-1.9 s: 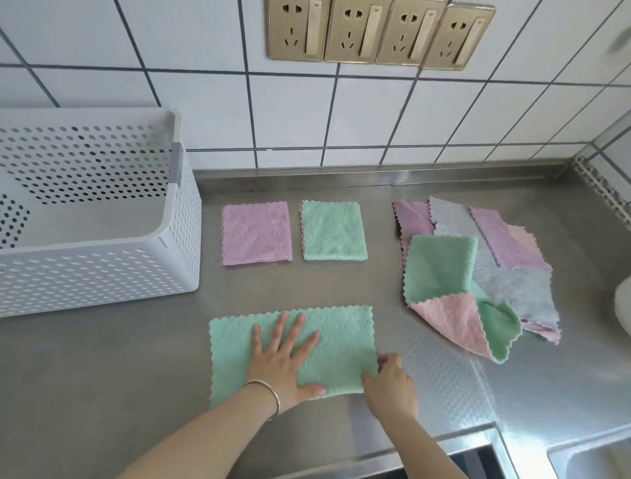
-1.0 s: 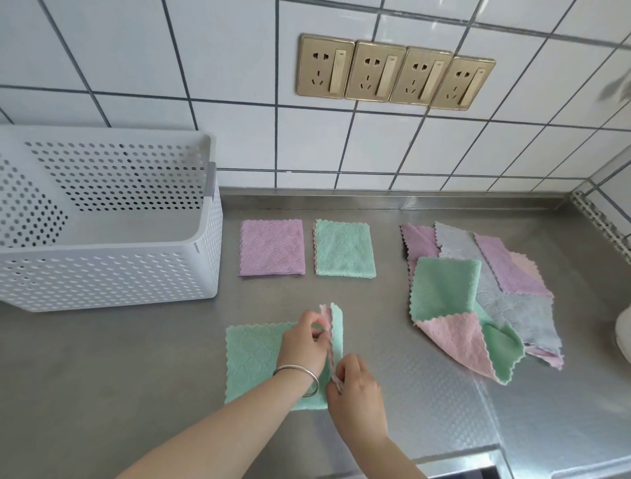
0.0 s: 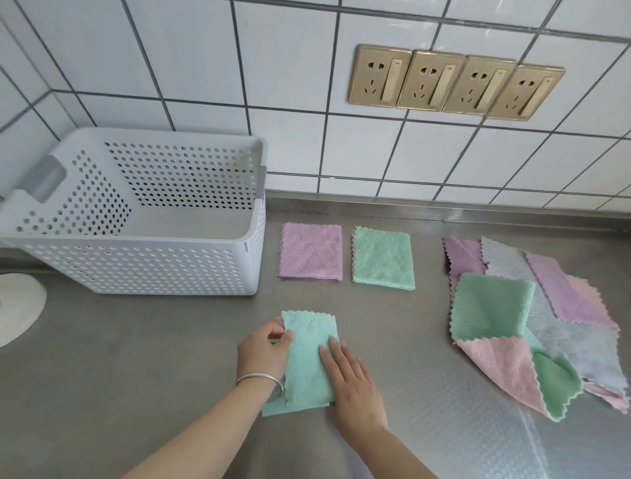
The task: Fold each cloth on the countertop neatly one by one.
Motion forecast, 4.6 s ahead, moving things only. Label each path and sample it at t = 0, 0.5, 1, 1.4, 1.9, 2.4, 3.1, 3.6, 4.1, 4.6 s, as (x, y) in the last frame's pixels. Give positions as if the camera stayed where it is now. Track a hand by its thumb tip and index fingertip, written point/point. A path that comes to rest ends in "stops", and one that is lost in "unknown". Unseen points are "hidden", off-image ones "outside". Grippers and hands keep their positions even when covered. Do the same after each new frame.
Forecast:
mint green cloth: (304, 362) (291, 366) (291, 368) (300, 370) (374, 270) (386, 253) (382, 256) stops
pink and green two-sided cloth: (505, 341) (505, 341) (505, 341) (505, 341) (505, 341) (505, 341) (505, 341) (499, 332) (482, 342) (391, 331)
left hand: (290, 330)/(290, 337) (260, 347)/(254, 345) (259, 348)/(247, 348) (273, 355)/(261, 360) (354, 257)/(339, 234) (367, 238)/(361, 225) (391, 261)/(377, 239) (445, 356)/(462, 325) (447, 340)/(438, 335) (359, 311)/(354, 293)
right hand: (330, 428)/(320, 358) (331, 424)/(308, 359) (326, 391)/(314, 364) (326, 352)/(331, 355) (401, 264)/(397, 268) (413, 249)/(417, 248) (398, 267)/(396, 247) (505, 397)/(494, 376) (529, 354)/(542, 357) (443, 291)/(472, 292)

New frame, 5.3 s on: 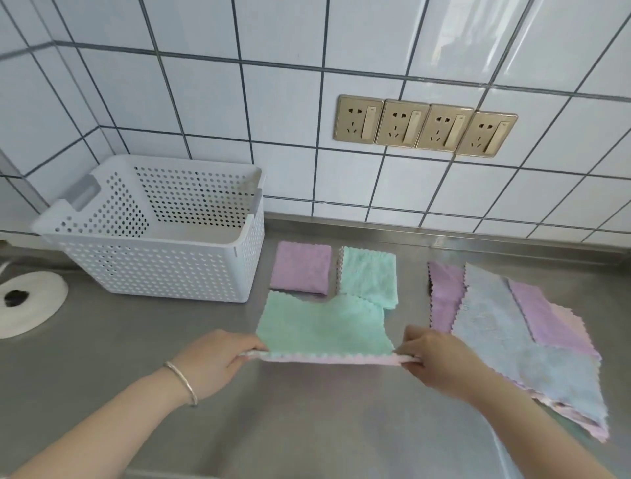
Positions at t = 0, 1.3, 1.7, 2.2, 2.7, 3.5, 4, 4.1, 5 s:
pink and green two-sided cloth: (323, 334) (321, 367) (323, 366) (317, 367) (310, 356) (299, 347) (280, 355) stops
left hand: (252, 348)/(272, 347) (262, 332)/(259, 341) (274, 343)/(264, 319) (337, 396)/(332, 364) (349, 357)/(353, 341) (301, 325)/(301, 330) (257, 332)/(254, 328) (256, 333)/(253, 329) (275, 353)/(267, 337)
right hand: (402, 353)/(395, 357) (386, 364)/(384, 372) (389, 360)/(404, 354) (385, 403)/(392, 402) (372, 395)/(375, 394) (296, 392)/(298, 370) (299, 418)/(292, 360) (300, 417)/(290, 361) (287, 372)/(298, 344)

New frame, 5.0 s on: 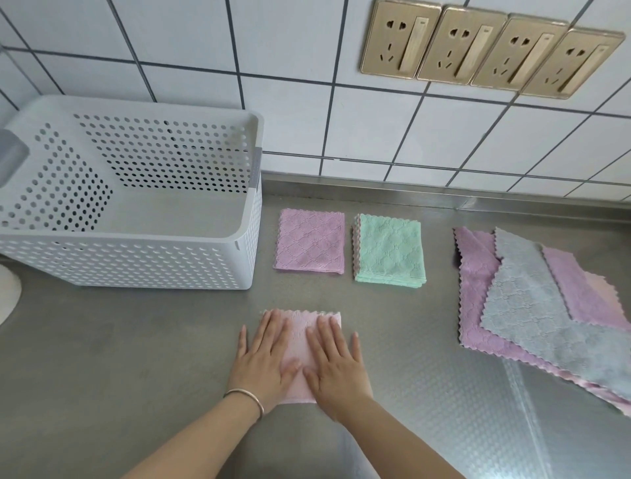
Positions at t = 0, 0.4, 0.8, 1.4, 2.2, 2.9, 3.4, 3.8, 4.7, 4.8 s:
pink and green two-sided cloth: (301, 356) (302, 356) (311, 335) (314, 236) stops
purple and grey two-sided cloth: (555, 306) (555, 306) (555, 306) (555, 306) (555, 306) (537, 282) (503, 234) (396, 252) (326, 373) (328, 382)
left hand: (292, 349)/(278, 325) (269, 353)/(252, 354) (278, 329)/(271, 338) (288, 237)/(289, 221) (410, 308)/(423, 279) (577, 281)/(572, 287) (553, 167)/(580, 161) (310, 166)/(318, 145) (235, 423)/(247, 442) (232, 438)/(230, 461)
right hand: (307, 368)/(315, 332) (342, 351)/(349, 333) (344, 337)/(348, 324) (341, 239)/(344, 238) (485, 340)/(493, 319) (598, 279)/(598, 281) outside (565, 237)/(587, 269) (426, 437)/(445, 454) (420, 450)/(444, 460)

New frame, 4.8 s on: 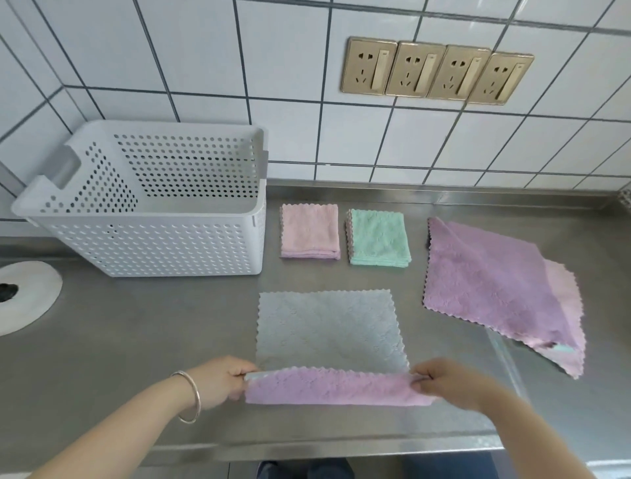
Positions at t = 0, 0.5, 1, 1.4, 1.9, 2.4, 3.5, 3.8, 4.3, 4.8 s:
purple and grey two-sided cloth: (332, 351) (332, 346) (332, 343) (334, 342) (327, 340) (329, 337) (295, 332) (298, 331) stops
left hand: (255, 384)/(255, 397) (262, 317)/(269, 328) (263, 304)/(260, 321) (269, 298)/(261, 313) (341, 360)/(331, 330) (366, 338)/(353, 305) (272, 317)/(263, 298) (282, 316)/(270, 296) (294, 339)/(283, 313) (274, 324)/(265, 329)
right hand: (414, 386)/(432, 385) (391, 317)/(394, 331) (394, 306)/(390, 314) (394, 304)/(395, 309) (388, 352)/(411, 348) (393, 351)/(399, 350) (321, 377)/(313, 327) (313, 354)/(314, 324) (308, 347)/(312, 312) (336, 334)/(340, 326)

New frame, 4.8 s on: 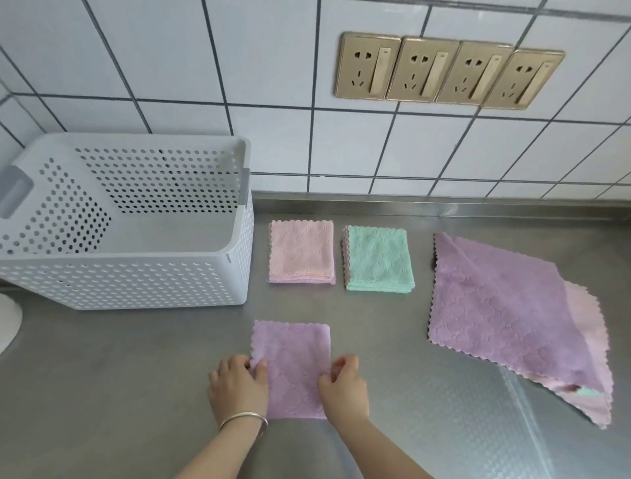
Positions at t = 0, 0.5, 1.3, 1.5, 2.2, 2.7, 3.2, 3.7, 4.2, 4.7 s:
purple and grey two-sided cloth: (292, 369) (381, 244) (382, 252) stops
purple and grey two-sided cloth: (505, 306) (505, 306) (505, 306) (505, 306) (505, 306) (507, 296) (580, 232) (405, 246) (335, 334) (328, 404)
left hand: (259, 363)/(249, 367) (358, 243)/(361, 227) (384, 262)/(370, 237) (402, 295)/(408, 272) (436, 347)/(430, 341) (472, 311)/(466, 315) (591, 165)/(583, 166) (325, 172)/(332, 171) (220, 359)/(249, 362) (234, 415)/(241, 429)
right hand: (329, 375)/(334, 366) (416, 252)/(421, 253) (390, 256)/(396, 236) (439, 298)/(439, 286) (455, 347)/(457, 342) (497, 328)/(491, 325) outside (563, 212)/(554, 211) (447, 355)/(442, 365) (423, 420)/(421, 430)

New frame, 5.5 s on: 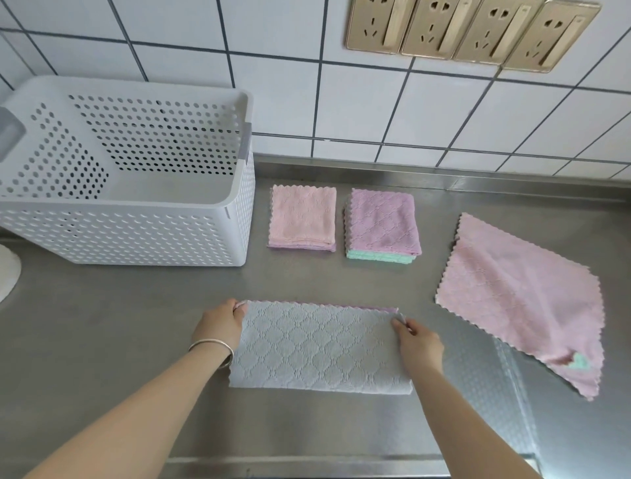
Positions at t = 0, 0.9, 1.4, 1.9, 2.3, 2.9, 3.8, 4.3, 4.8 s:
purple and grey two-sided cloth: (320, 348) (318, 347) (297, 344) (296, 336) (293, 336) (273, 344) (277, 343) (287, 320) (306, 214)
left hand: (240, 302)/(233, 316) (335, 371)/(325, 339) (357, 322)/(354, 314) (284, 322)/(286, 312) (291, 307)/(288, 327) (234, 319)/(229, 319) (264, 346)/(248, 314) (251, 319)/(244, 323) (286, 214)/(282, 198)
right hand: (398, 319)/(396, 320) (383, 376)/(407, 365) (348, 380)/(360, 374) (304, 375)/(302, 371) (291, 374)/(291, 373) (300, 389)/(292, 329) (283, 367)/(289, 334) (320, 326)/(329, 301) (336, 211)/(341, 202)

